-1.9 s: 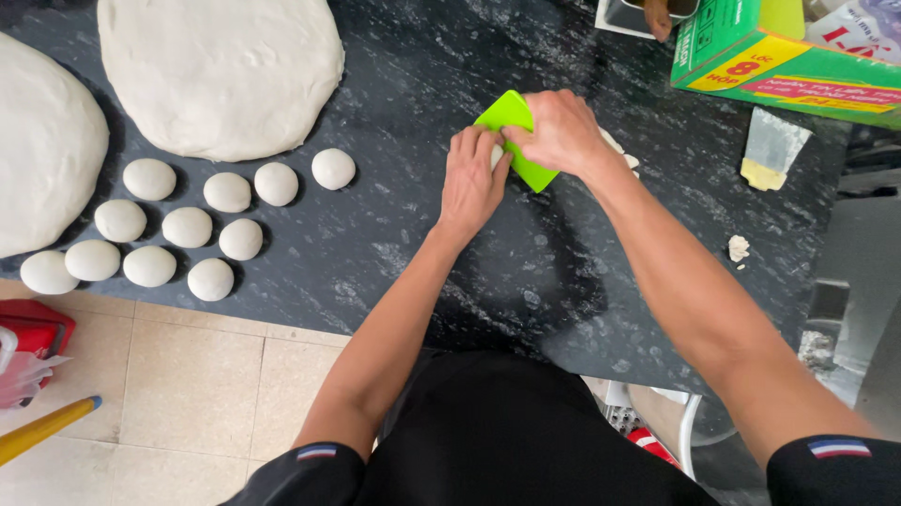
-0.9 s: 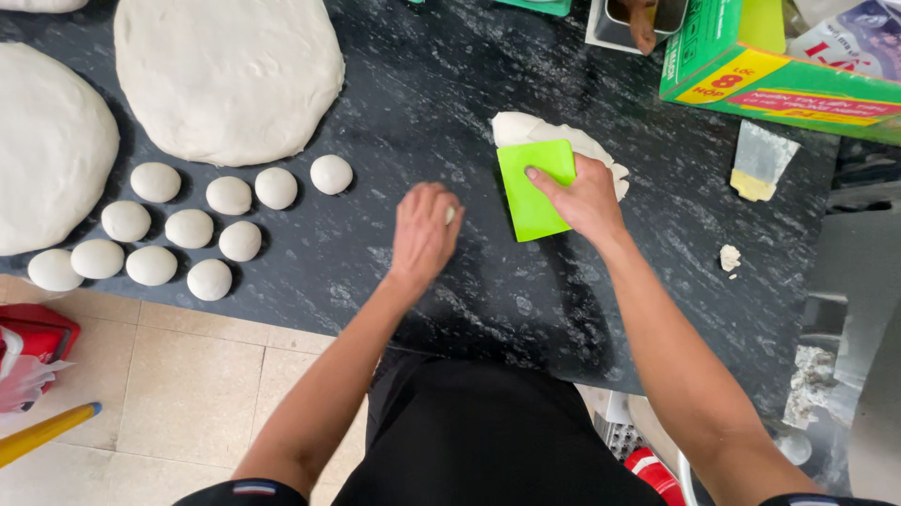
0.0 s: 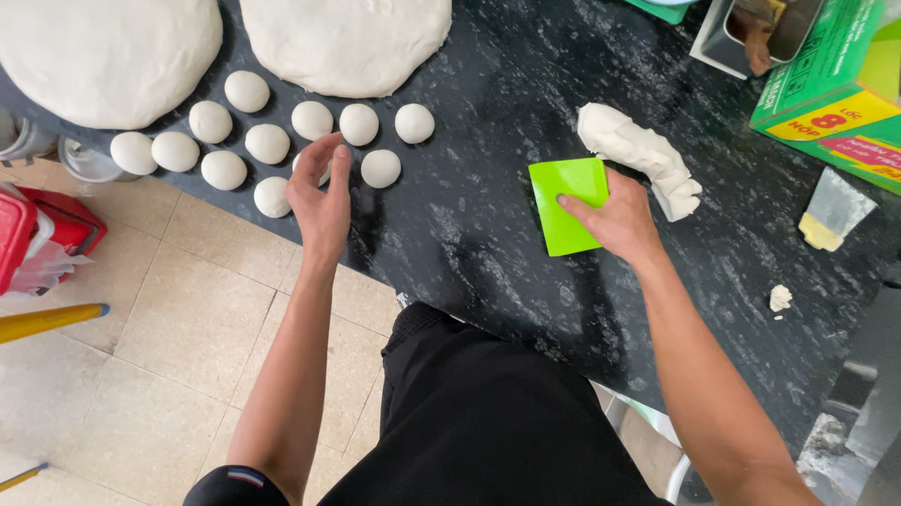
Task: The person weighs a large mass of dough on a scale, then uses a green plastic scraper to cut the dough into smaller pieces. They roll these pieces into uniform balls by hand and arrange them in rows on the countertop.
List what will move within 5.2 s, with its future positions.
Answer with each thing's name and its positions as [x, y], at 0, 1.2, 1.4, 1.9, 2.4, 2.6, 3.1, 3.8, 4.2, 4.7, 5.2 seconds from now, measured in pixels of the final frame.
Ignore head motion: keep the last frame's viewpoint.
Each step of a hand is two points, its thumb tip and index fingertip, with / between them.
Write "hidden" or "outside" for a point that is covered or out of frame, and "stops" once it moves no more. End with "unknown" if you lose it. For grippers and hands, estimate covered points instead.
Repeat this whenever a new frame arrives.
green plastic scraper: [570, 205] [659, 131] [630, 175] [616, 251] [678, 206] [606, 227] [560, 210] [621, 194] [618, 198] [610, 198] [601, 204]
strip of dough: [642, 152] [639, 169] [627, 198] [600, 218] [614, 210] [689, 207] stops
small dough ball: hidden hidden hidden hidden hidden hidden [553, 213] [540, 177] [520, 159] [526, 198] [489, 176]
left hand: [356, 152]/[348, 135] [600, 220]/[588, 162] [588, 237]/[582, 195] [576, 253]/[568, 209] [561, 227]/[538, 175] [530, 205]/[529, 179] [545, 219]/[547, 195] [545, 186]/[531, 182] [526, 164]/[515, 163] [528, 193]/[514, 188] [489, 188]/[481, 144]
right hand: [563, 200]/[570, 184] [651, 141]/[660, 126] [628, 189]/[630, 175] [621, 238]/[615, 215] [671, 201]/[681, 184] [614, 208]/[622, 196] [560, 197]/[566, 189] [625, 178]/[635, 170] [619, 182]/[627, 174] [612, 182]/[619, 172] [600, 187]/[608, 181]

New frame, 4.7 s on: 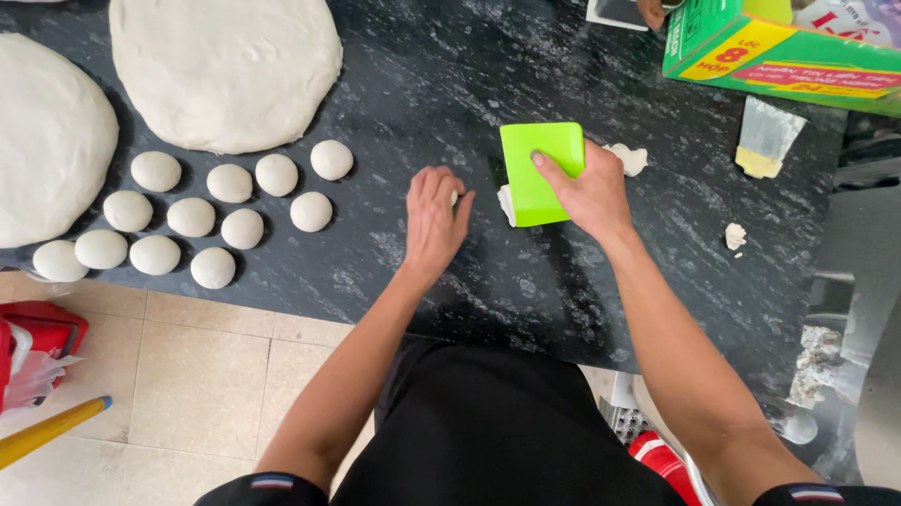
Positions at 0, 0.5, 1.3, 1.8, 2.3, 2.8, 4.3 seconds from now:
green plastic scraper: [542, 173] [535, 181] [565, 203] [514, 183] [575, 187] [540, 186] [558, 177]
small dough ball: [448, 198] [399, 186] [348, 120] stops
small dough ball: hidden hidden hidden [488, 187] [458, 156] [519, 202] [416, 181]
left hand: [465, 185]/[449, 183] [422, 190]/[402, 149] [526, 217]/[516, 174] [508, 193]/[506, 176] [493, 168]/[479, 162] [529, 212]/[526, 192] [437, 190]/[418, 155]
right hand: [539, 158]/[546, 145] [529, 165]/[538, 156] [562, 191]/[572, 178] [519, 171]/[527, 162] [568, 174]/[576, 158] [533, 183]/[537, 169] [553, 161]/[562, 152]

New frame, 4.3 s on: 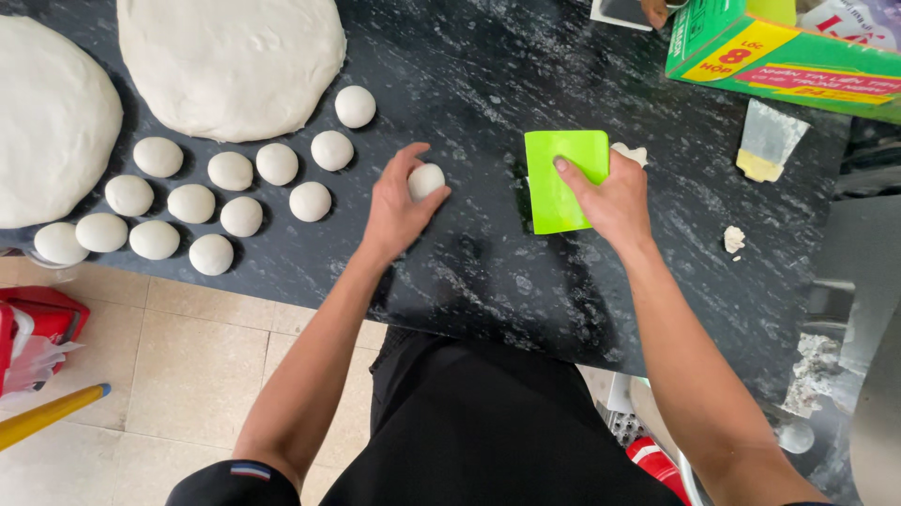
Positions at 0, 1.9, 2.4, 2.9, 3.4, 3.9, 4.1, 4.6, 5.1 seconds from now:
green plastic scraper: [566, 180] [590, 182] [588, 185] [583, 183] [603, 189] [554, 169] [603, 159] [632, 172] [592, 177]
small dough ball: [355, 105] hidden hidden outside [377, 87] stops
small dough ball: [425, 180] [385, 148] stops
small dough ball: hidden hidden hidden hidden hidden [542, 187] [544, 198] [545, 209] [524, 195]
right hand: [561, 164]/[570, 156] [592, 165]/[599, 157] [588, 168]/[595, 164] [580, 168]/[584, 161] [600, 175]/[612, 164] [552, 162]/[560, 152] [605, 143]/[610, 139] [631, 157]/[637, 145] [589, 179]/[601, 166]

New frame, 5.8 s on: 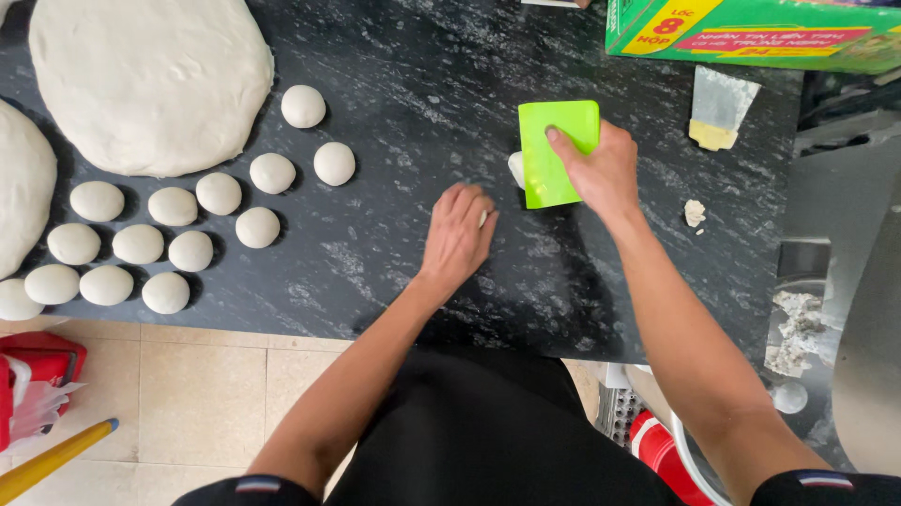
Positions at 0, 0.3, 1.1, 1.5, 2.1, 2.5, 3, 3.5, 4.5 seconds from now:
green plastic scraper: [558, 152] [551, 155] [538, 173] [577, 145] [534, 163] [635, 158] [599, 141] [558, 138] [602, 149]
strip of dough: [517, 167] [517, 167] [517, 167] [528, 145] [571, 124] stops
small dough ball: [474, 216] [462, 147] [385, 118] [365, 116] stops
small dough ball: hidden hidden hidden hidden [507, 164] [473, 138] [451, 118] [533, 168] [489, 153]
left hand: [500, 210]/[490, 202] [493, 141]/[479, 145] [405, 132]/[392, 92] [525, 160]/[521, 125] [520, 171]/[519, 156] [497, 132]/[480, 124] [471, 108]/[461, 106] [547, 175]/[543, 152] [514, 151]/[505, 148]
right hand: [552, 133]/[562, 127] [546, 143]/[552, 133] [534, 157]/[540, 145] [576, 129]/[587, 115] [532, 150]/[539, 139] [635, 139]/[642, 129] [591, 127]/[599, 116] [559, 144]/[567, 131] [597, 132]/[602, 123]

